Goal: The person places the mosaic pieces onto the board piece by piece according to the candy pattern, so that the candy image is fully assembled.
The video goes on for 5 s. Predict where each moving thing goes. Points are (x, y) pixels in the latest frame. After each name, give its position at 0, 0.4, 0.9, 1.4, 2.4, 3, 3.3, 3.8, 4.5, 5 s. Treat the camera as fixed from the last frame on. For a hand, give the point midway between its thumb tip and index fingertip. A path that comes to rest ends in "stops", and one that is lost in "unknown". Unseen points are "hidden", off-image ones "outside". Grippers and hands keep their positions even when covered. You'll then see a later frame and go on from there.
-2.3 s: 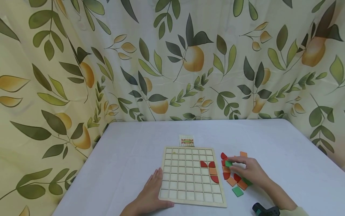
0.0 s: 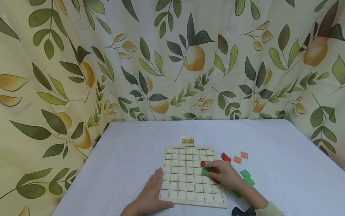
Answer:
right hand: (210, 170) (210, 170) (210, 170) (216, 170) (239, 174) (241, 177) (242, 178) (240, 178) (239, 175) (240, 174)

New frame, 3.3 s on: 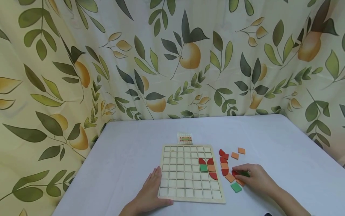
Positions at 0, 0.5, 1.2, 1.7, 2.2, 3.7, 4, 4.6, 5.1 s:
red quarter-circle tile: (235, 173) (234, 172) (233, 170) (233, 169) (232, 168) (208, 174) (206, 175) stops
right hand: (239, 173) (238, 174) (237, 171) (237, 170) (237, 168) (211, 173) (210, 174) stops

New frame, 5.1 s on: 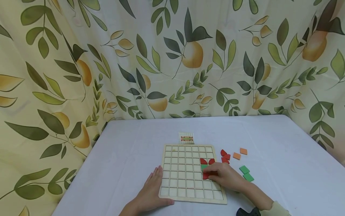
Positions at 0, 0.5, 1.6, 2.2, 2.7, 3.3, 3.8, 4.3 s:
right hand: (210, 174) (209, 174) (219, 165) (231, 158) (238, 155) (247, 151) stops

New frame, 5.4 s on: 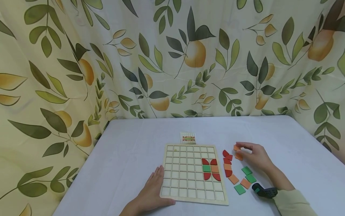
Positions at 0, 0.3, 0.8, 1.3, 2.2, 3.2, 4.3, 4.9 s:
orange square tile: (237, 148) (228, 149) (216, 152) (208, 156) (199, 158) (198, 160) stops
right hand: (242, 147) (233, 147) (221, 151) (212, 154) (203, 157) (202, 160) stops

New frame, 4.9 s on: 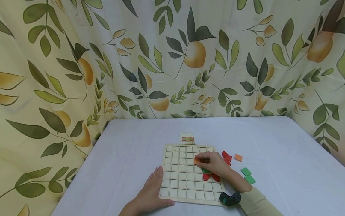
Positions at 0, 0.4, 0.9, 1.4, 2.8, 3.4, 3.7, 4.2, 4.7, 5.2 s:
right hand: (201, 160) (201, 160) (202, 159) (211, 162) (236, 166) (245, 169) (246, 169) (244, 167) (250, 168) (249, 168)

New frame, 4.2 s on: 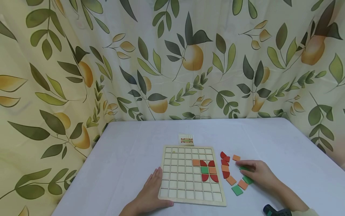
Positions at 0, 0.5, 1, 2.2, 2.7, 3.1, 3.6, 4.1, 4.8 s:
green square tile: (244, 169) (244, 169) (243, 168) (225, 168) (215, 170) (211, 169) (203, 170) (199, 170) (198, 169)
right hand: (242, 167) (248, 168) (247, 168) (229, 168) (219, 169) (216, 169) (207, 169) (204, 169) (202, 168)

